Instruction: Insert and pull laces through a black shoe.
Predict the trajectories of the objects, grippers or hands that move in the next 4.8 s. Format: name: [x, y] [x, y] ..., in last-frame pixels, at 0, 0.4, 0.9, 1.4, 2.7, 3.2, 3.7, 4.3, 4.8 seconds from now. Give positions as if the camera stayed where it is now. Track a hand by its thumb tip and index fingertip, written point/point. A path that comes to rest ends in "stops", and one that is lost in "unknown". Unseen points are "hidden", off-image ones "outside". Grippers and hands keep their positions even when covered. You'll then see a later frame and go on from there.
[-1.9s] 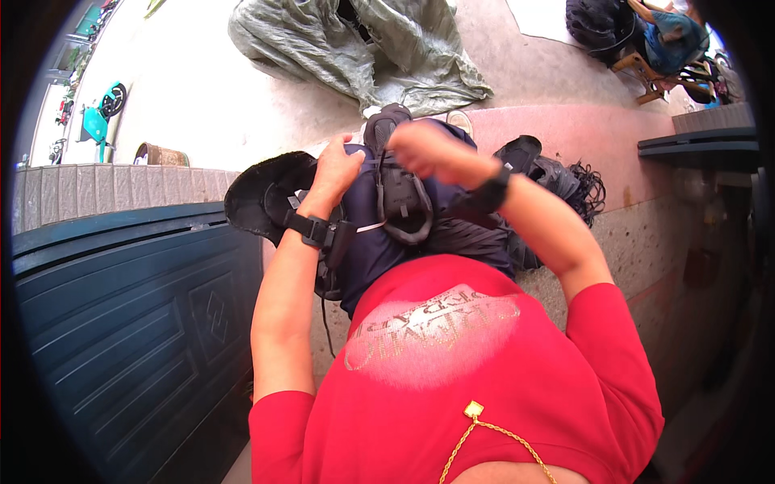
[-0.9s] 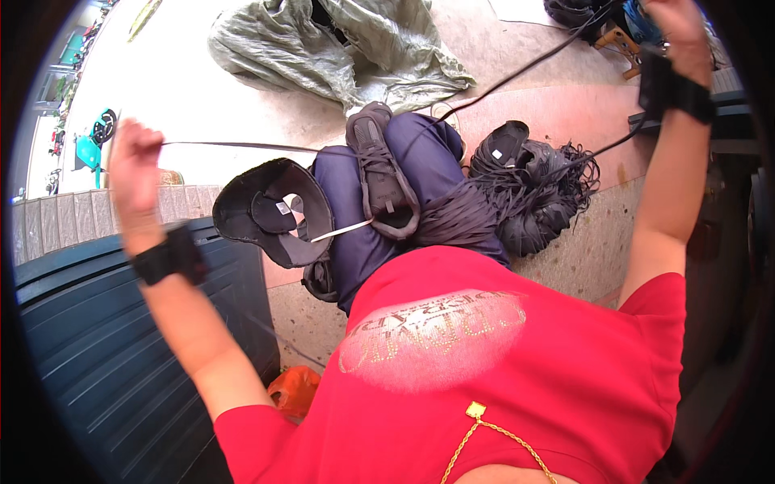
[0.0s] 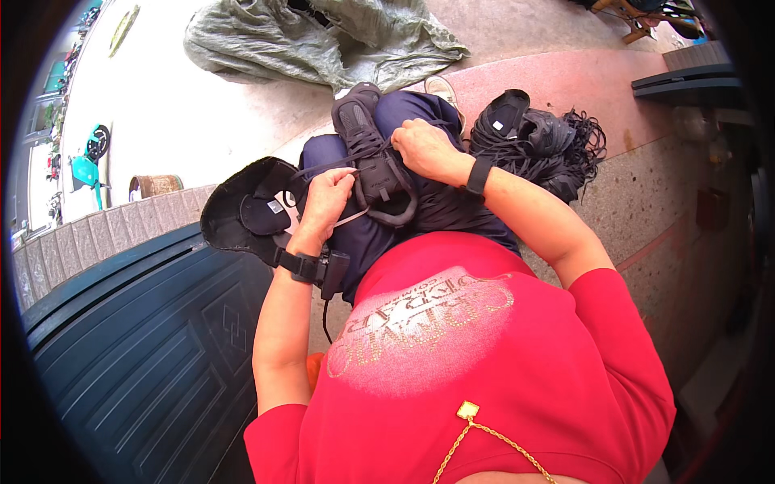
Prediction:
black shoelace: [368, 154] [366, 151] [365, 149] [367, 146] [377, 144] [365, 133] [362, 141] [357, 139] [377, 141]
left hand: [354, 179]/[358, 177] [340, 169]/[339, 169] [340, 159]/[337, 162] [349, 159]/[344, 160] [373, 159]/[366, 150] [365, 124]/[359, 120] [345, 149]/[345, 133] [335, 160]/[334, 147] [337, 152]/[337, 148]
right hand: [401, 145]/[401, 144] [391, 147]/[396, 139] [391, 147]/[396, 141] [393, 148]/[398, 144] [396, 151]/[395, 147] [380, 139]/[378, 136] outside [361, 171]/[363, 159] unknown

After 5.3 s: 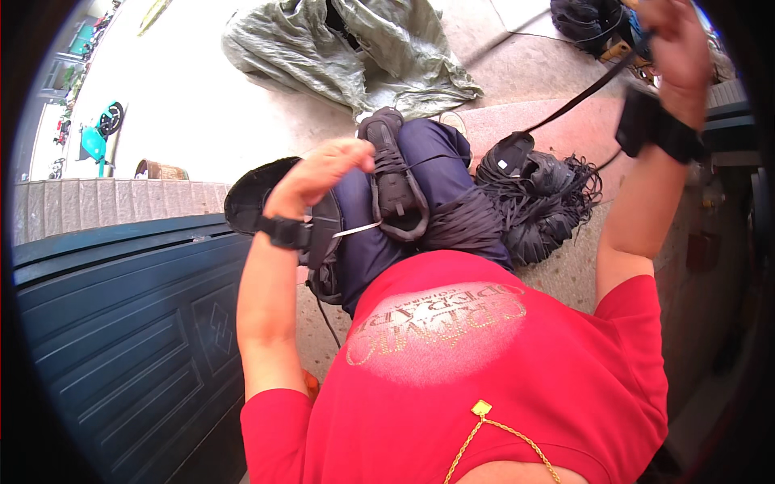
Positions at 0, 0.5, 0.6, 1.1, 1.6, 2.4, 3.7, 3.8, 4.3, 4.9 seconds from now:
left hand: [368, 148]/[368, 169] [146, 159]/[148, 171] [240, 152]/[243, 142] [381, 188]/[376, 178] [382, 186]/[375, 178] [372, 166]/[364, 168] [370, 188]/[372, 187] [370, 186]/[371, 185] [374, 173]/[371, 178] [378, 173]/[375, 178]

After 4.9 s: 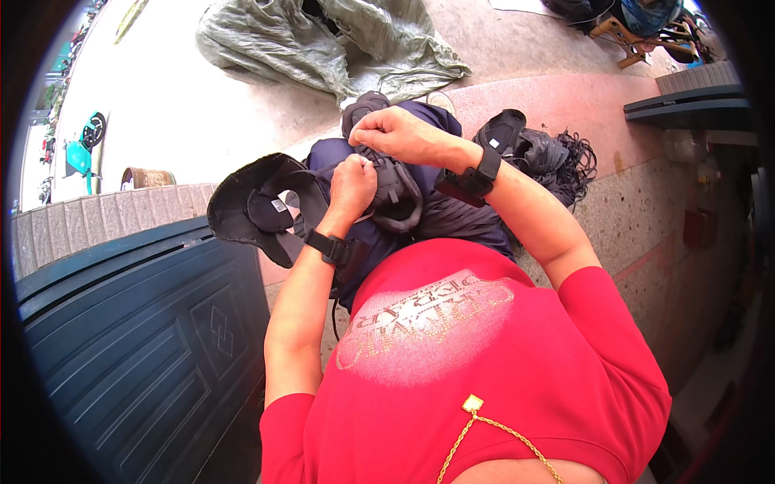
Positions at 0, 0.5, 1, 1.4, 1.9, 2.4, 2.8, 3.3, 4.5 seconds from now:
black shoelace: [368, 152] [362, 154] [353, 136] [378, 150] [380, 152] [383, 161] [378, 159] [378, 156] [390, 153]
left hand: [367, 163]/[364, 167] [375, 163]/[371, 169] [383, 162]/[380, 172] [378, 158]/[374, 173] [253, 141]/[261, 143] [155, 181]/[154, 169] [354, 183]/[352, 181] [355, 176]/[352, 176] [384, 128]/[379, 125]
right hand: [356, 139]/[355, 145] [350, 148]/[349, 152] [341, 140]/[332, 126] [394, 170]/[398, 160] [527, 95]/[517, 93] [537, 104]/[529, 101] [413, 166]/[409, 161] stops

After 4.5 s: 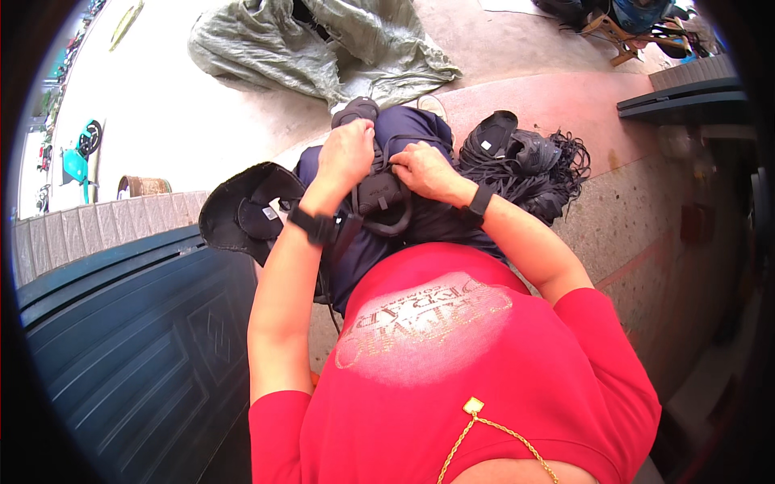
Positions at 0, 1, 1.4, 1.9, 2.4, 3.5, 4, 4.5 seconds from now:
black shoe upper with eyelets: [379, 173] [376, 167] [364, 162] [372, 169] stops
black shoelace: [379, 157] [398, 156] [363, 154] [361, 159] [359, 143] [372, 168] [366, 163] [364, 161]
left hand: [372, 133]/[368, 130] [356, 154]/[357, 143] [337, 181]/[337, 176] [324, 173]/[318, 169] [350, 132]/[361, 135] [341, 190]/[339, 191] [348, 185]/[343, 188] [356, 189]/[346, 190]

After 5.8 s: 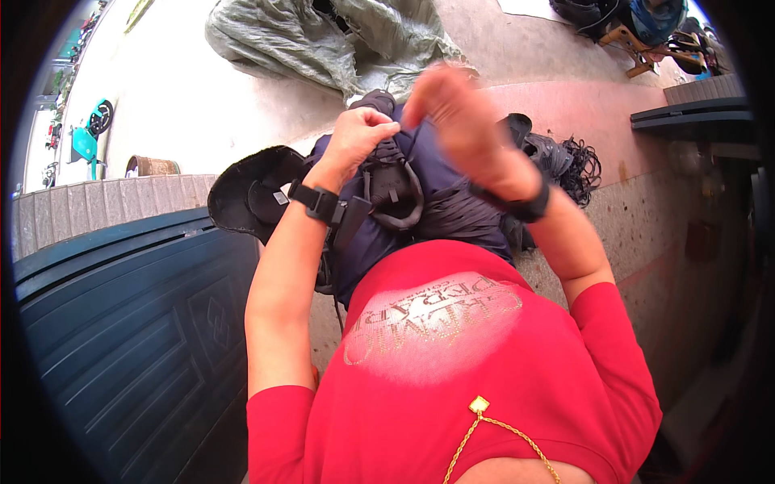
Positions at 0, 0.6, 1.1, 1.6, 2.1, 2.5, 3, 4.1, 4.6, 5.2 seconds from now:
black shoelace: [396, 145] [374, 151] [379, 152] [381, 131] [383, 138] [380, 160] [374, 160] [382, 154] stops
left hand: [397, 128]/[392, 130] [351, 168]/[355, 164] [339, 179]/[336, 179] [386, 164]/[389, 148] [363, 138]/[371, 144] [220, 119]/[233, 117] [352, 192]/[351, 187] [366, 181]/[361, 183] [367, 191]/[369, 184] [242, 156]/[240, 152]
right hand: [424, 98]/[417, 107] [388, 148]/[388, 145] [374, 186]/[375, 179] outside outside [423, 167]/[423, 166] [406, 174]/[410, 172] [411, 173]/[419, 170] [419, 176]/[414, 173] [399, 104]/[400, 88]

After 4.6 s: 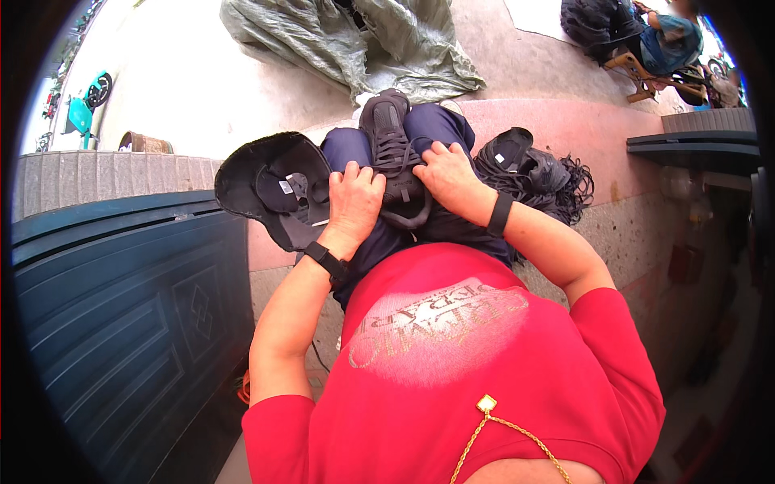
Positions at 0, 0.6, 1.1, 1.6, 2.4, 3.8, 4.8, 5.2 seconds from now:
unlaced black shoe upper: [274, 186] [274, 186] [292, 182] [346, 171] [397, 182] [386, 154] [393, 165] [411, 163]
thin white strip: [321, 223] [321, 223] [318, 227] [314, 200] [319, 222] hidden hidden hidden
left hand: [377, 188]/[379, 181] [263, 135]/[259, 131] [312, 227]/[318, 225] [290, 205]/[285, 195] [390, 245]/[386, 221] [362, 189]/[355, 184] [383, 210]/[374, 189] [396, 174]/[398, 165]
right hand: [430, 178]/[424, 175] [423, 105]/[425, 89] [326, 262]/[330, 236] [403, 168]/[392, 175] [436, 183]/[413, 208] [400, 192]/[370, 162] [412, 198]/[421, 169] [473, 190]/[468, 183]

